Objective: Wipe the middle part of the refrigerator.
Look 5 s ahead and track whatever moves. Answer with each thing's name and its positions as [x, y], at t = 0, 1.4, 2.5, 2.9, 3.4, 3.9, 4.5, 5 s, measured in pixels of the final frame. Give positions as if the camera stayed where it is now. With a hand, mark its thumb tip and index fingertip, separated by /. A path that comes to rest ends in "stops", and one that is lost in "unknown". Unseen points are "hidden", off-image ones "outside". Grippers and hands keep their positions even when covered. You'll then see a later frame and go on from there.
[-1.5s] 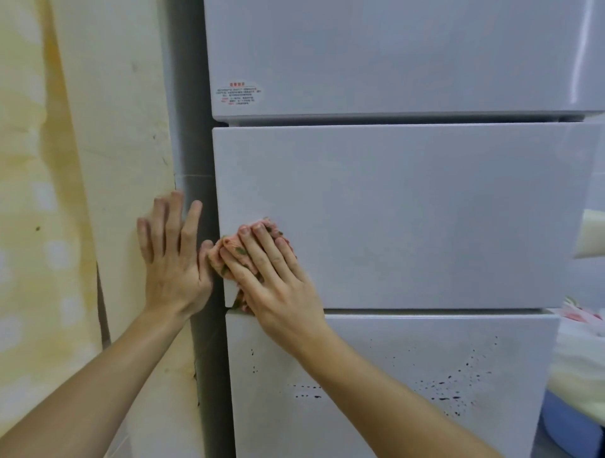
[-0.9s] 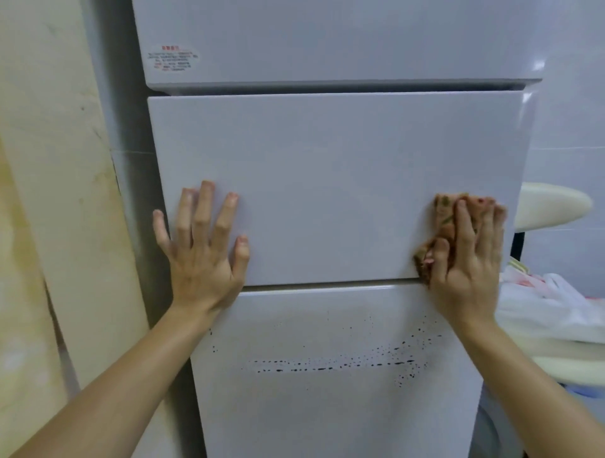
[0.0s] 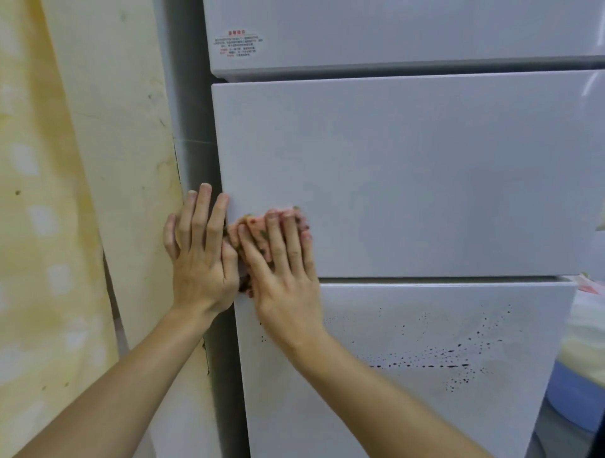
pink leaf-patterned cloth: [267, 242] [243, 309] [272, 321] [287, 356] [303, 298] [340, 343] [343, 376] [357, 299]
left hand: [224, 236]/[217, 192] [190, 275]/[176, 239] [192, 285]/[179, 254] [204, 291]/[183, 261] [241, 303]/[238, 269] [276, 312]/[270, 274] [284, 318]/[274, 281] [285, 318]/[275, 283]
right hand: [256, 261]/[251, 221] [234, 321]/[237, 292] [268, 327]/[274, 299] [278, 364]/[283, 335] [293, 305]/[308, 275] [334, 357]/[342, 326] [336, 388]/[339, 359] [341, 323]/[361, 286]

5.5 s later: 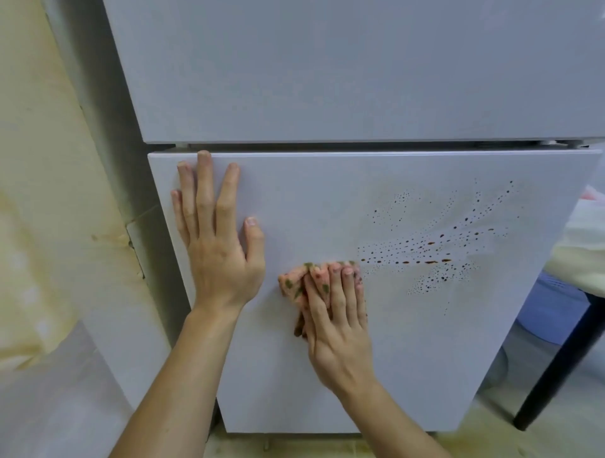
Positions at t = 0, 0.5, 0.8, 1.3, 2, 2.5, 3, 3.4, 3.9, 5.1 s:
pink leaf-patterned cloth: [316, 288] [346, 241] [365, 272] [388, 273] [429, 273] [495, 171] [488, 251] [519, 232] [564, 163] [480, 207]
left hand: [244, 212]/[222, 164] [273, 219]/[264, 168] [277, 222]/[270, 176] [308, 227]/[314, 176] [334, 234]/[341, 183] [348, 236]/[347, 185] [359, 231]/[353, 185] [373, 220]/[363, 178] [370, 224]/[363, 179] [301, 238]/[307, 187]
right hand: [311, 303]/[318, 267] [331, 254]/[349, 216] [356, 280]/[369, 243] [380, 285]/[389, 251] [420, 282]/[435, 248] [485, 186]/[506, 148] [476, 260]/[495, 222] [509, 238]/[534, 206] [547, 182]/[588, 149] [453, 228]/[488, 198]

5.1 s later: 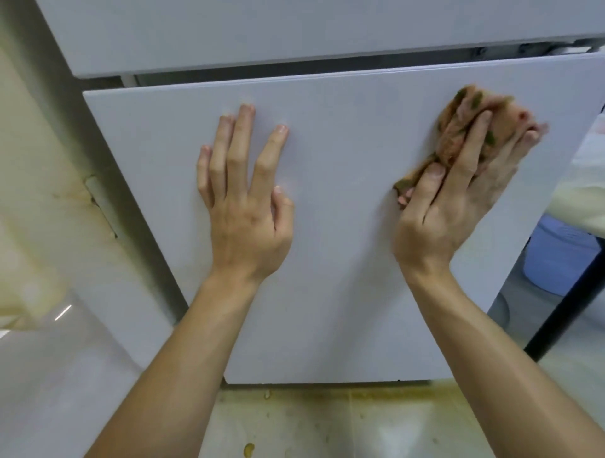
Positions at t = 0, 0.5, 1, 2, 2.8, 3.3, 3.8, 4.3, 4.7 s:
pink leaf-patterned cloth: [475, 138] [372, 263] [354, 297] [339, 276] [290, 299] [232, 230] [208, 218] [205, 295] [149, 166]
left hand: [271, 186]/[270, 124] [271, 186]/[271, 127] [271, 187]/[272, 128] [253, 199]/[250, 146] [204, 202]/[196, 153] [158, 209]/[145, 163] [152, 210]/[138, 164] [106, 213]/[62, 174] [106, 217]/[63, 172]
right hand: [442, 166]/[484, 126] [363, 271]/[371, 232] [352, 310]/[339, 282] [358, 285]/[326, 258] [320, 305]/[277, 287] [256, 240]/[223, 209] [231, 237]/[190, 205] [225, 298]/[188, 282] [176, 185]/[138, 150]

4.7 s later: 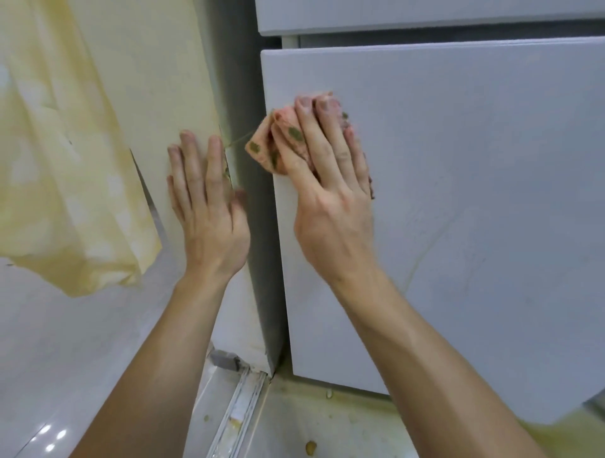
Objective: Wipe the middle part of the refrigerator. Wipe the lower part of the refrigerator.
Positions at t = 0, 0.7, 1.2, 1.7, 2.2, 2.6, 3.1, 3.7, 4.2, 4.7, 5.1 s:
pink leaf-patterned cloth: [302, 140] [327, 279] [379, 274] [301, 354] [304, 357] [339, 389] [290, 407] [278, 383] [283, 373] [265, 384] [274, 382]
left hand: [231, 190]/[205, 140] [243, 188]/[234, 145] [381, 233]/[381, 247] [325, 308]/[312, 319] [283, 317]/[265, 357] [330, 347]/[327, 340] [297, 324]/[284, 339] [232, 320]/[251, 303] [223, 296]/[231, 347] [210, 366]/[226, 331] [183, 372]/[199, 362]
right hand: [324, 163]/[296, 121] [349, 293]/[322, 266] [394, 224]/[384, 224] [295, 408]/[317, 327] [336, 292]/[323, 331] [319, 281]/[319, 322] [325, 372]/[351, 354] [352, 377]/[319, 345] [319, 316]/[335, 351] [325, 331]/[328, 312] [319, 398]/[307, 351]

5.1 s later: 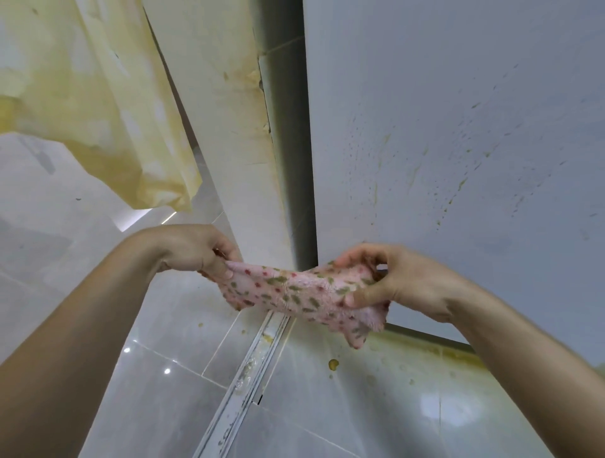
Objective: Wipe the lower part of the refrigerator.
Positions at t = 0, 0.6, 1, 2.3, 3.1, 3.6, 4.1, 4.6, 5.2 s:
pink leaf-patterned cloth: [302, 295] [306, 275] [316, 299] [348, 270] [363, 158] outside [368, 139] [412, 184] [481, 146]
left hand: [223, 281]/[236, 275] [233, 260]/[252, 264] [274, 272]/[291, 283] [308, 243]/[321, 244] [284, 108]/[280, 82] [271, 78]/[235, 15] [272, 86]/[242, 21] [290, 69]/[247, 19] [413, 70]/outside
right hand: [343, 308]/[334, 269] [361, 223]/[382, 246] [334, 236]/[365, 255] [361, 229]/[369, 239] [352, 172]/[351, 132] [293, 14]/outside [331, 154]/[345, 102] [373, 199]/[393, 151] [426, 168]/[468, 107]

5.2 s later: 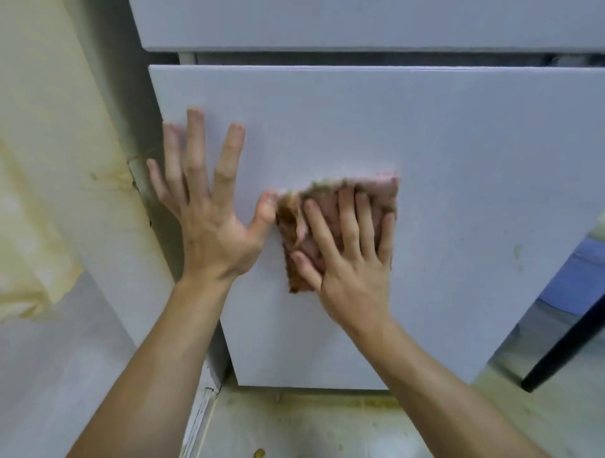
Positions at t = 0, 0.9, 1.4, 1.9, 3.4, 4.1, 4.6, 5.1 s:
pink leaf-patterned cloth: [337, 230] [403, 269] [447, 166] [512, 212] [485, 279] [426, 294] [384, 297] [375, 159]
left hand: [268, 181]/[231, 126] [306, 209]/[285, 151] [334, 216]/[331, 154] [368, 234]/[371, 172] [362, 238]/[371, 178] [346, 250]/[334, 205] [310, 258]/[313, 216] [277, 253]/[277, 211]
right hand: [302, 249]/[319, 204] [369, 282]/[392, 243] [406, 178]/[439, 130] [480, 214]/[517, 175] [462, 278]/[492, 246] [399, 302]/[409, 272] [363, 306]/[367, 277] [353, 172]/[369, 132]

